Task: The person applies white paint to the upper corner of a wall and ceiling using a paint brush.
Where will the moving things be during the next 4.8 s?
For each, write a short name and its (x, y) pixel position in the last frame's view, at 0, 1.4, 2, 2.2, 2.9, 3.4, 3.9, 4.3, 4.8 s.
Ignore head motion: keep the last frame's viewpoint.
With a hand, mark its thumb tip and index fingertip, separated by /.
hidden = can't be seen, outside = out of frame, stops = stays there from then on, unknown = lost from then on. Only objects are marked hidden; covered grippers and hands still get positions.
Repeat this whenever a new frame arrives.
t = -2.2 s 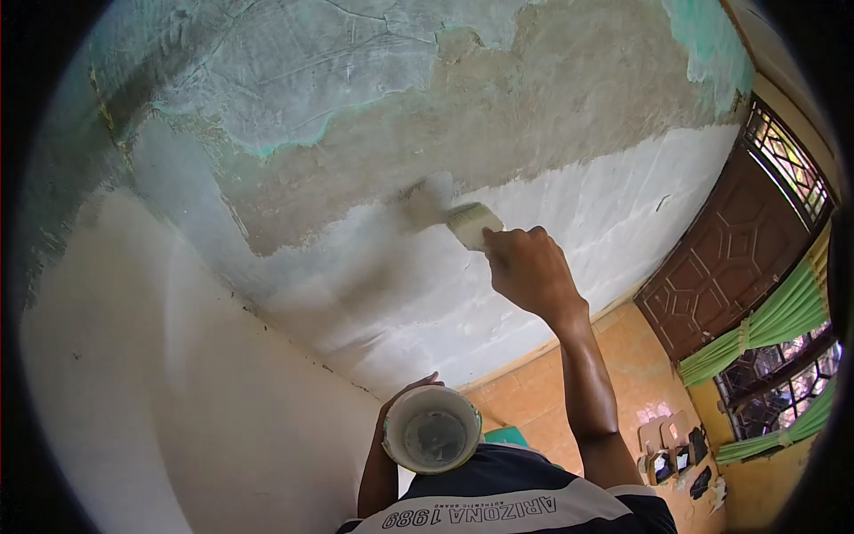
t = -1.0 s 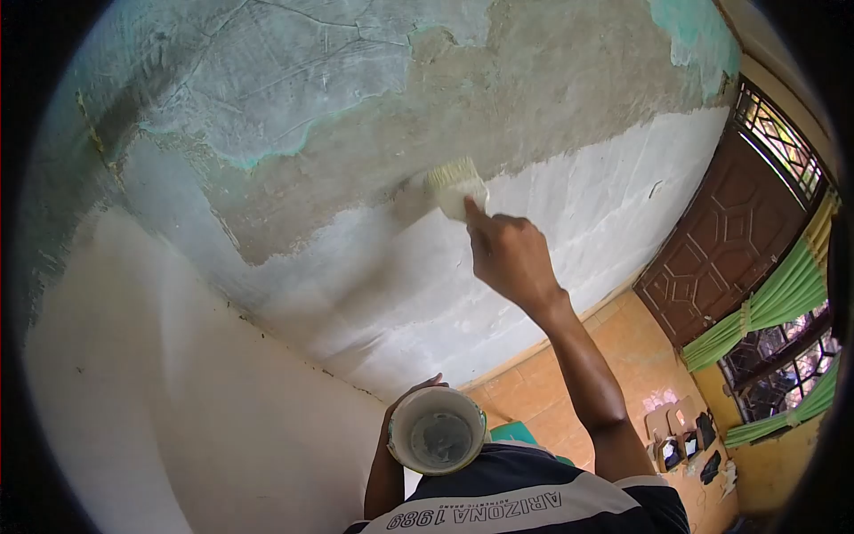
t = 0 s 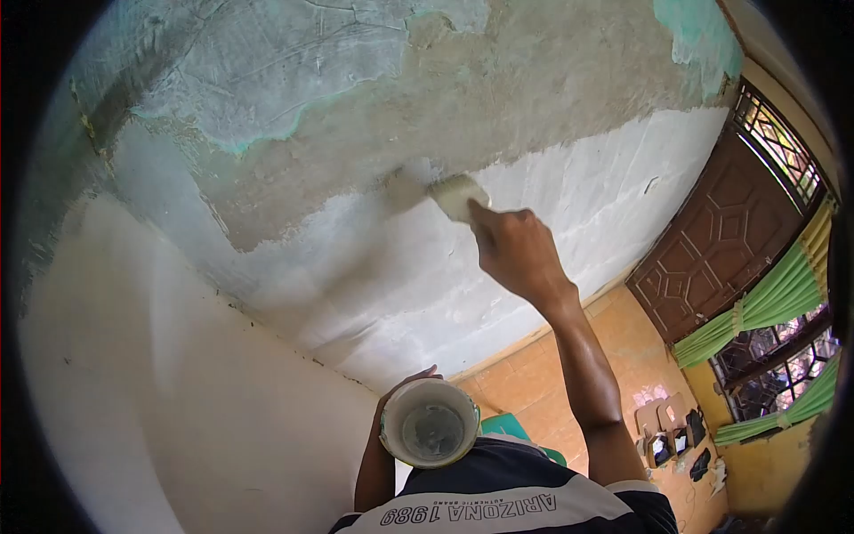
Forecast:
wide cream paint brush: (462, 199) (431, 205) (409, 231) (437, 210) (478, 182) (453, 185) (457, 192) (451, 170) (456, 205)
right hand: (485, 226)/(475, 204) (457, 247)/(449, 222) (427, 266)/(422, 241) (458, 247)/(450, 222) (498, 230)/(506, 172) (467, 219)/(471, 209) (482, 212)/(489, 221) (467, 205)/(473, 199) (480, 226)/(487, 233)

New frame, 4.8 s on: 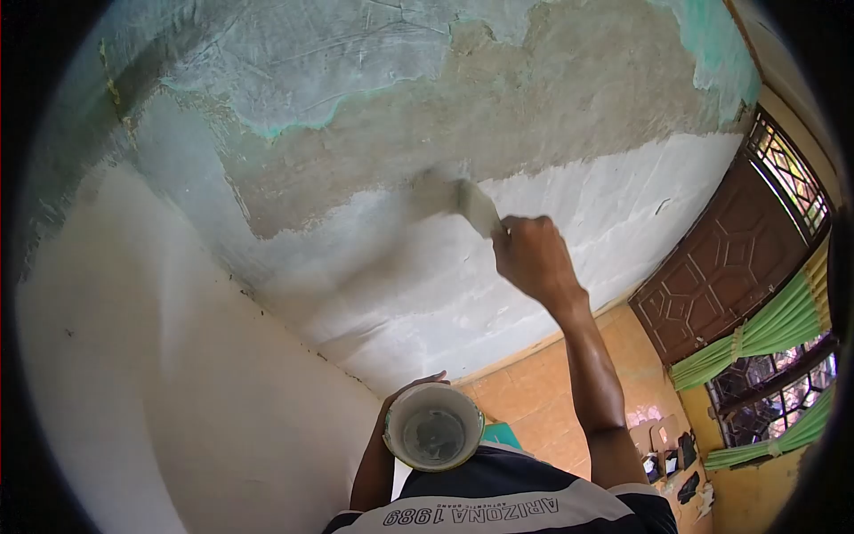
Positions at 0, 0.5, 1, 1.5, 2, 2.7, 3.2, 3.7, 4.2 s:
wide cream paint brush: (480, 211) (479, 179) (505, 218) (504, 161) (487, 208) (493, 205) (498, 179) (516, 191) (519, 164)
left hand: (436, 379)/(440, 385) (436, 378)/(441, 387) (436, 376)/(443, 381) (424, 371)/(430, 379) (423, 375)/(432, 381) (427, 380)/(435, 387) (422, 380)/(431, 384) (420, 394)/(428, 391) (419, 385)/(427, 383)
right hand: (503, 233)/(508, 241) (487, 214)/(496, 220) (511, 249)/(513, 244) (510, 204)/(522, 161) (509, 234)/(501, 226) (512, 234)/(505, 220) (521, 216)/(521, 190) (540, 223)/(537, 200) (526, 211)/(539, 181)

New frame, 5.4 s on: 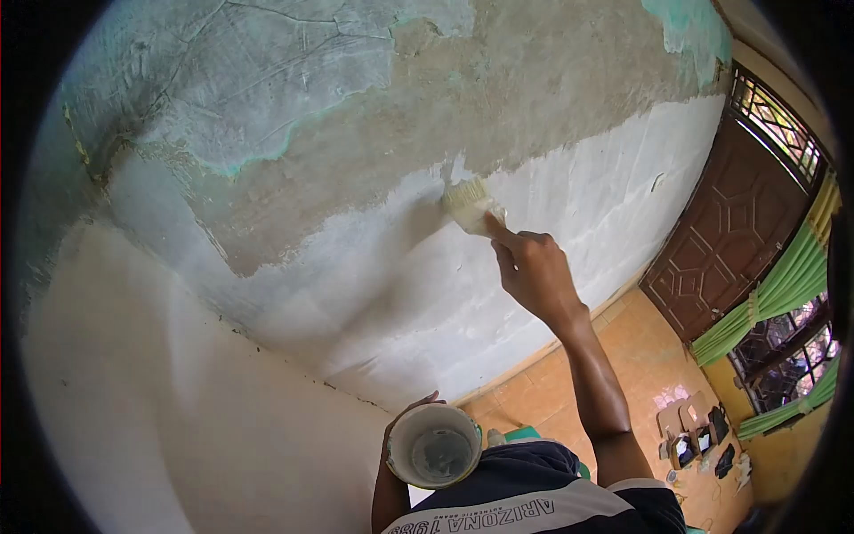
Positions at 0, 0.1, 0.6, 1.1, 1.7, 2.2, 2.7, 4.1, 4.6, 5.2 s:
wide cream paint brush: (475, 210) (487, 215) (479, 149) (473, 183) (486, 209) (477, 166) (473, 180) (463, 203) (469, 219) (456, 175)
right hand: (501, 245)/(491, 217) (512, 245)/(502, 219) (508, 198)/(497, 169) (502, 211)/(491, 194) (514, 237)/(500, 216) (501, 210)/(490, 184) (495, 228)/(481, 197) (497, 233)/(484, 202) (497, 249)/(485, 228) (489, 214)/(474, 187)

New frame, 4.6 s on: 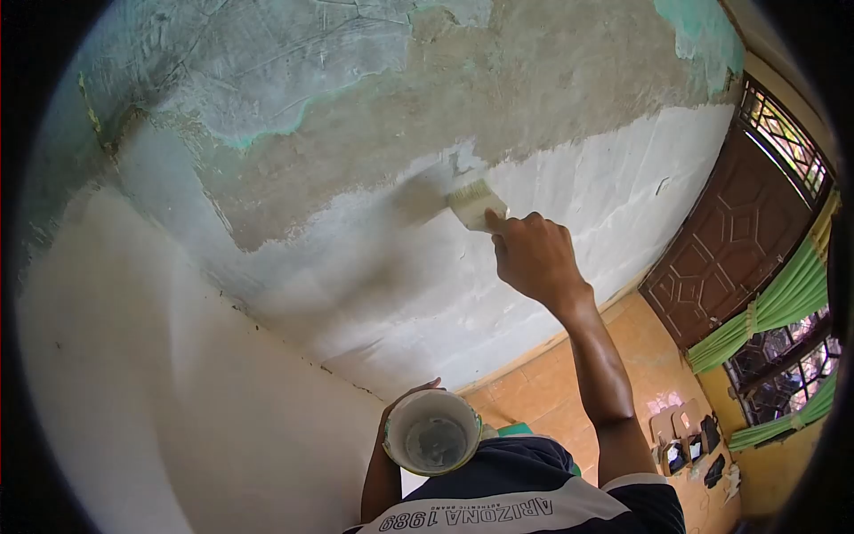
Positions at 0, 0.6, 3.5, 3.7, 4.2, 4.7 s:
wide cream paint brush: (476, 206) (466, 160) (438, 418) (458, 332) (492, 175) (483, 193)
right hand: (502, 236)/(491, 215) (496, 200)/(483, 172) (467, 415)/(456, 406) (491, 358)/(476, 337) (517, 218)/(506, 187) (509, 223)/(498, 205)

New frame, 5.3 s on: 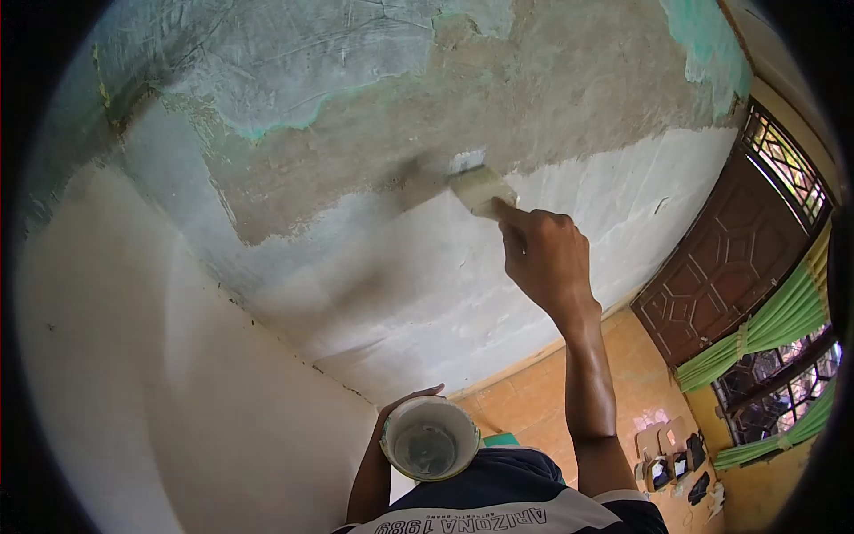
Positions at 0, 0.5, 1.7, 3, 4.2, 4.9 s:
wide cream paint brush: (484, 192) (485, 172) (485, 195) (485, 199) (485, 181) (488, 199)

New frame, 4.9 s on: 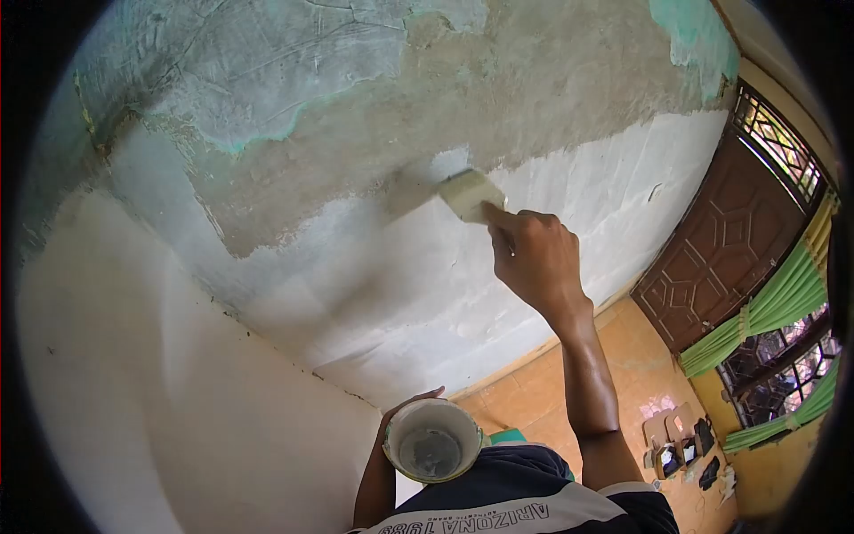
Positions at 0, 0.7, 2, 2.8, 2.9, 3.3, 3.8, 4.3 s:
wide cream paint brush: (472, 196) (472, 200) (470, 203) (472, 182) (468, 185) (465, 175) (471, 174) (474, 174)
right hand: (501, 230)/(488, 207) (498, 232)/(485, 211) (495, 236)/(485, 216) (499, 226)/(490, 204) (497, 224)/(487, 202) (494, 213)/(484, 189) (499, 216)/(491, 191) (501, 221)/(493, 199)

